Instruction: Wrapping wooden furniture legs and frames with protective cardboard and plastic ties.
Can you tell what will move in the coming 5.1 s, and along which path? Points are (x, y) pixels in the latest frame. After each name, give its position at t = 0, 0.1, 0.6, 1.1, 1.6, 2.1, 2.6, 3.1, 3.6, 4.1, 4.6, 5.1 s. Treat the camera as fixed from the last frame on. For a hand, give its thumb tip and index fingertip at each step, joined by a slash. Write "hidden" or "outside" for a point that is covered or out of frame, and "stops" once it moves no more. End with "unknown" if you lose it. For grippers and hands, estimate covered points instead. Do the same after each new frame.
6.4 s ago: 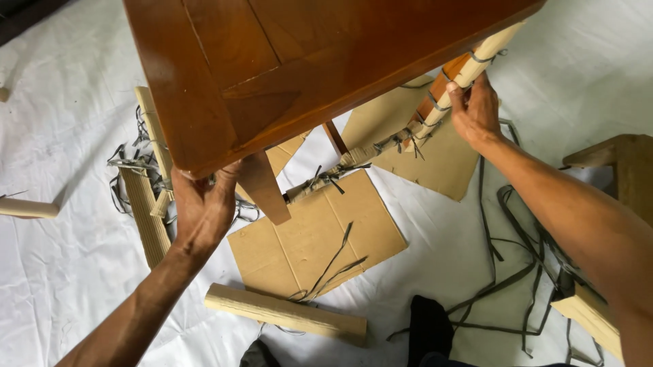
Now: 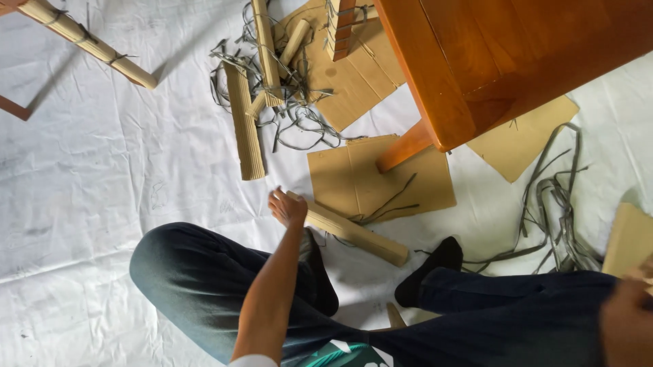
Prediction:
corrugated cardboard sleeve: (265, 49) (265, 49) (265, 49) (265, 49) (251, 48) (226, 84) (399, 222) (413, 166) (416, 164) (410, 163) (414, 165) (416, 164)
left hand: (298, 199)/(281, 189) (291, 199)/(273, 188) (286, 161)/(276, 148) (297, 120)/(286, 100) (235, 69)/(226, 59) (191, 42)/(195, 15) (407, 209)/(435, 210) (416, 166)/(427, 141) (427, 153)/(421, 112) (426, 153)/(420, 117) stops
right hand: (612, 266)/(625, 253) (565, 249)/(578, 237) (438, 251)/(441, 238) (405, 243)/(404, 237) (393, 235)/(392, 226) (401, 247)/(396, 237) (407, 219)/(412, 189) (438, 165)/(440, 159) (440, 150)/(445, 147) (433, 151)/(452, 140) (442, 147)/(451, 139) (428, 152)/(446, 145)

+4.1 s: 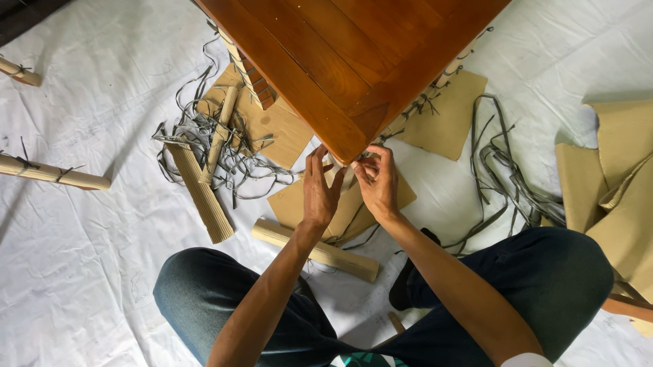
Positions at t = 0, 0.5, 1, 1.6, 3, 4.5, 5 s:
small bunch of grey plastic ties: hidden hidden hidden (263, 176) (266, 188) (326, 277) (326, 277)
grey plastic tie: hidden hidden hidden hidden (279, 196) (358, 170) (356, 159)
left hand: (345, 168)/(327, 142) (347, 169)/(328, 145) (346, 168)/(330, 144) (296, 217)/(283, 202) (294, 203)/(289, 203) (354, 162)/(326, 149) (360, 162)/(333, 144)
right hand: (356, 164)/(368, 150) (360, 159)/(366, 149) (347, 167)/(360, 156) (349, 180)/(357, 177) (357, 229)/(356, 223) (388, 185)/(388, 184) (372, 149)/(369, 149)

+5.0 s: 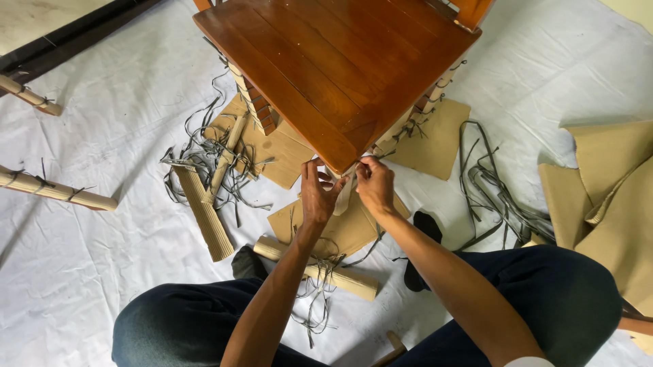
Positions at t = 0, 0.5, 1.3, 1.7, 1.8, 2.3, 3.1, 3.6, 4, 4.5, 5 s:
grey plastic tie: (345, 175) (335, 172) (327, 170) (329, 173) (330, 171) (323, 170) (331, 183) (331, 182) (331, 182) (332, 182) (337, 182)
left hand: (348, 178)/(324, 162) (340, 176)/(330, 154) (317, 158)/(321, 164) (320, 165)/(323, 170) (320, 166)/(323, 171) (310, 179)/(315, 180) (329, 185)/(329, 192) (333, 186)/(331, 194) (336, 190)/(334, 196) (322, 184)/(331, 181) (335, 184)/(328, 187)
right hand: (360, 167)/(357, 167) (337, 173)/(342, 162) (333, 174)/(350, 163) (337, 175)/(355, 173) (342, 176)/(352, 175) (349, 177)/(350, 170) (341, 184)/(333, 177) (338, 183)/(334, 180) (338, 183)/(332, 179) (335, 184)/(330, 183) (344, 186)/(340, 184)

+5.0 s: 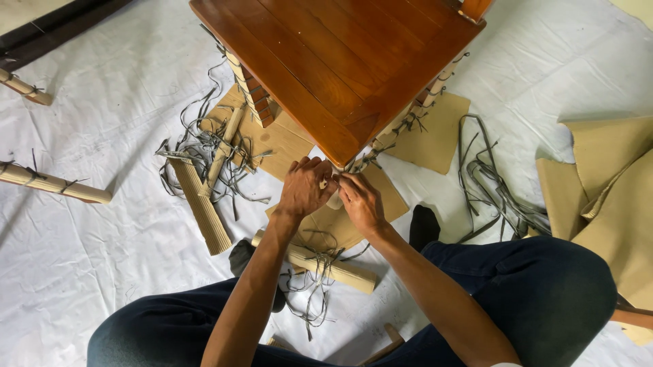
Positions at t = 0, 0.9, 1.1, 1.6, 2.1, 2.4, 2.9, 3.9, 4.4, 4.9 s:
left hand: (334, 179)/(326, 181) (325, 185)/(331, 182) (330, 185)/(333, 184) (337, 184)/(336, 186) (331, 175)/(336, 169) (337, 175)/(334, 173) (335, 172)/(336, 178) (326, 167)/(329, 170) stops
right hand: (343, 180)/(338, 178) (335, 174)/(334, 169) (337, 175)/(333, 172) (338, 178)/(331, 172) (340, 176)/(336, 174) (343, 177)/(339, 172) (348, 176)/(342, 172) (355, 172)/(356, 175) (353, 174)/(357, 169) (348, 179)/(347, 178)

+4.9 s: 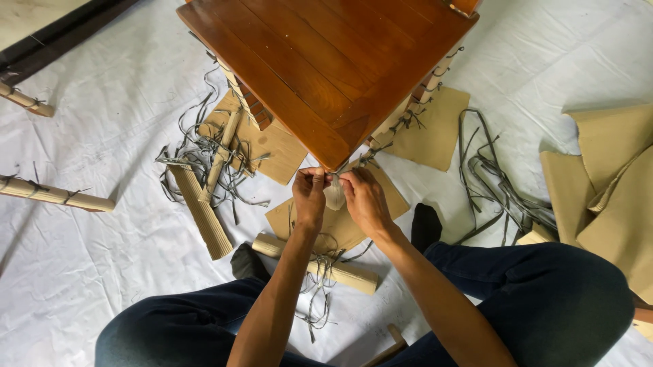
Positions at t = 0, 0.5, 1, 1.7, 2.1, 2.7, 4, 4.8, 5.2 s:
left hand: (320, 168)/(320, 172) (322, 171)/(316, 168) (330, 177)/(332, 172) (336, 178)/(336, 177) (335, 178)/(337, 179) (333, 178)/(330, 182) (333, 180)/(333, 184) (331, 178)/(331, 174) (332, 179)/(332, 178)
right hand: (341, 179)/(341, 178) (346, 175)/(344, 177) (345, 178)/(343, 182) (338, 184)/(336, 185) (331, 187)/(330, 190) (333, 185)/(338, 185) (340, 178)/(340, 177) stops

